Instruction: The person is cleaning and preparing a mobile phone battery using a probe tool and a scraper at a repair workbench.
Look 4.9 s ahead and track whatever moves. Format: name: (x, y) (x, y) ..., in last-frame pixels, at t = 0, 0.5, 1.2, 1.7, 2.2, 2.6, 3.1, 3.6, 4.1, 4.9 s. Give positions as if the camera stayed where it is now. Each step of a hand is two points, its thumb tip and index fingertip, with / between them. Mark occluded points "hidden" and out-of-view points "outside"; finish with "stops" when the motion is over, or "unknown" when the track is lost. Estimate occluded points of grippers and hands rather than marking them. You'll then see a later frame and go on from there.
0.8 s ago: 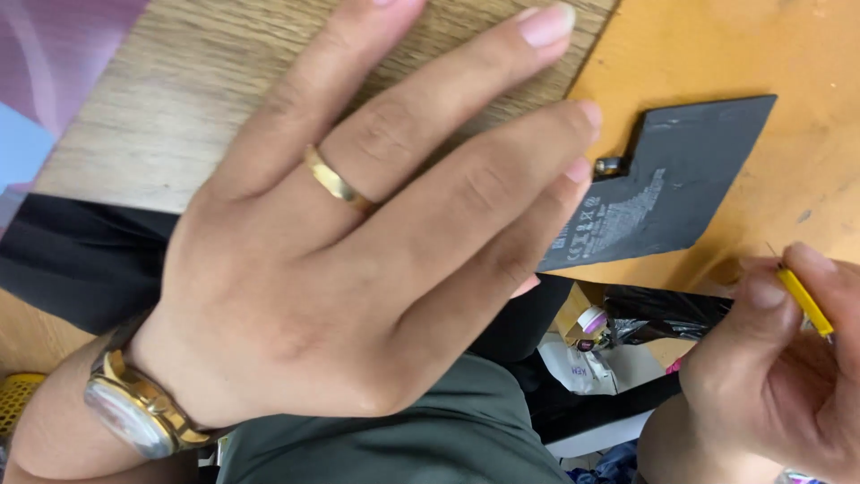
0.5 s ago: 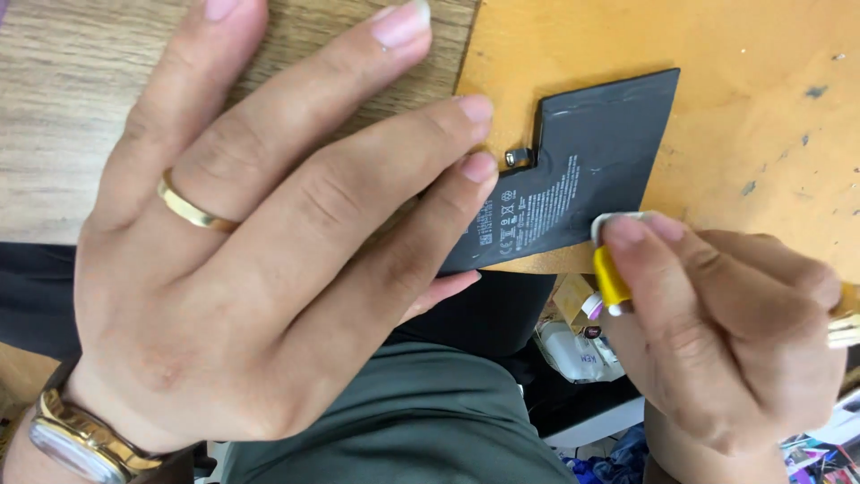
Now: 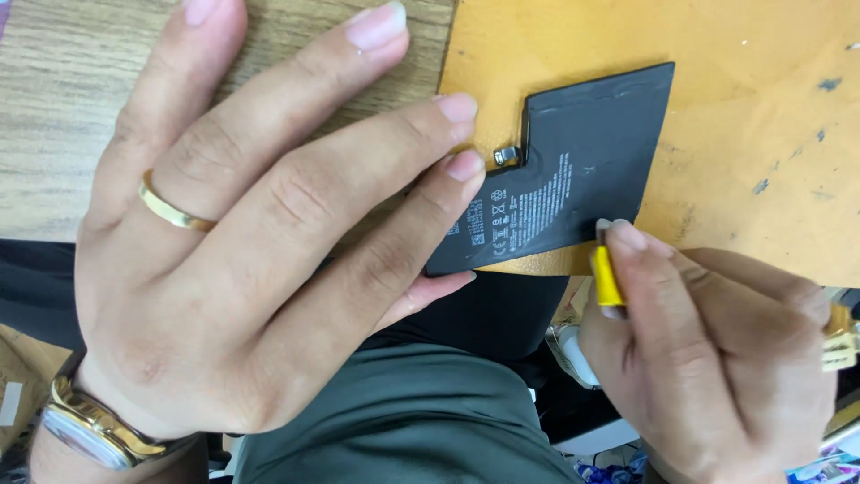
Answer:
black L-shaped phone battery: (548, 191) (550, 192) (591, 202) (588, 195) (599, 185) (615, 186) (571, 242) (466, 229) hidden hidden
metal scraper with yellow grip: (609, 269) (708, 255) (799, 261) (702, 259) (606, 304) (701, 322) (616, 223) (642, 206) (547, 238) (388, 329)
left hand: (339, 269)/(333, 186) (347, 262)/(341, 177) (406, 256)/(386, 163) (533, 264)/(499, 157) (542, 244)/(510, 150) (544, 255)/(523, 147) (483, 343)/(479, 188) (351, 316)/(372, 190) (304, 285)/(348, 192) unknown
right hand: (604, 234)/(625, 231) (700, 229)/(720, 190) (781, 230)/(793, 208) (697, 255)/(720, 225) (633, 296)/(638, 264) (661, 288)/(686, 281) (636, 240)/(648, 188) (678, 152)/(646, 134) (594, 220)/(562, 208) (428, 292)/(394, 297)

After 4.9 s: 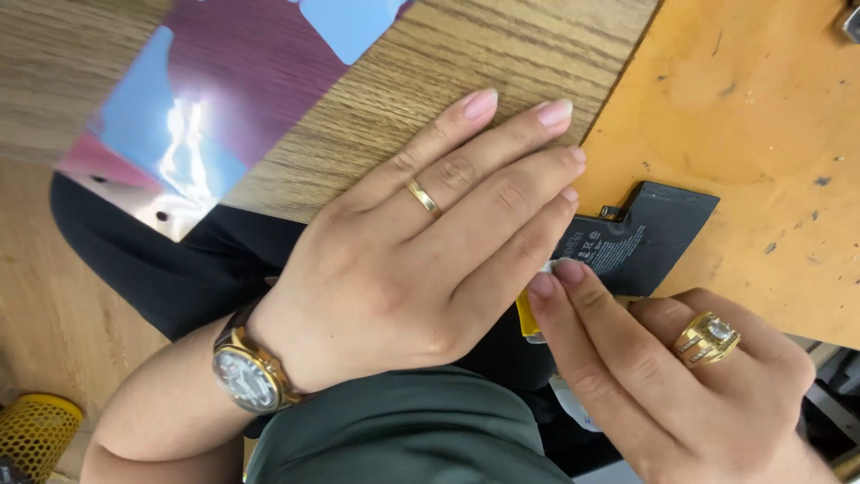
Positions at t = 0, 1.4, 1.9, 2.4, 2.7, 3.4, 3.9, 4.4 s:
black L-shaped phone battery: (621, 245) (526, 227) (506, 236) (509, 252) (519, 250) (832, 350) (778, 266) (673, 299)
metal scraper with yellow grip: (535, 302) (576, 234) (556, 220) (550, 229) (551, 225) (770, 436) (711, 419) (683, 276)
left hand: (552, 215)/(559, 202) (489, 211)/(481, 198) (465, 203)/(467, 190) (472, 204)/(483, 193) (481, 212)/(498, 202) (787, 393)/(746, 324) (709, 298)/(747, 206) (654, 423)/(607, 239)
right hand: (565, 280)/(545, 280) (603, 230)/(574, 222) (588, 223)/(554, 209) (577, 226)/(551, 211) (579, 221)/(555, 204) (787, 445)/(782, 424) (694, 407)/(714, 408) (717, 299)/(735, 279)

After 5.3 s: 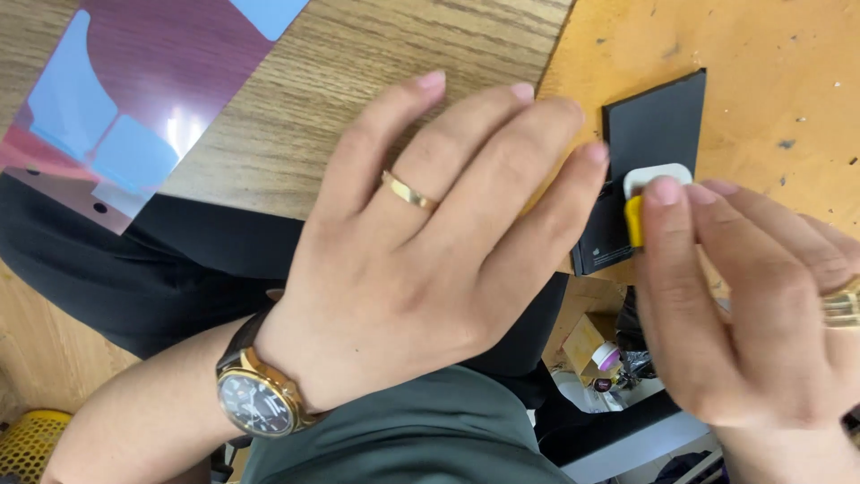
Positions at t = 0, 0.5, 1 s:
metal scraper with yellow grip: (645, 199) (775, 261) (632, 232)
right hand: (665, 188)/(665, 182) (771, 273)/(808, 253) (680, 257)/(638, 227)

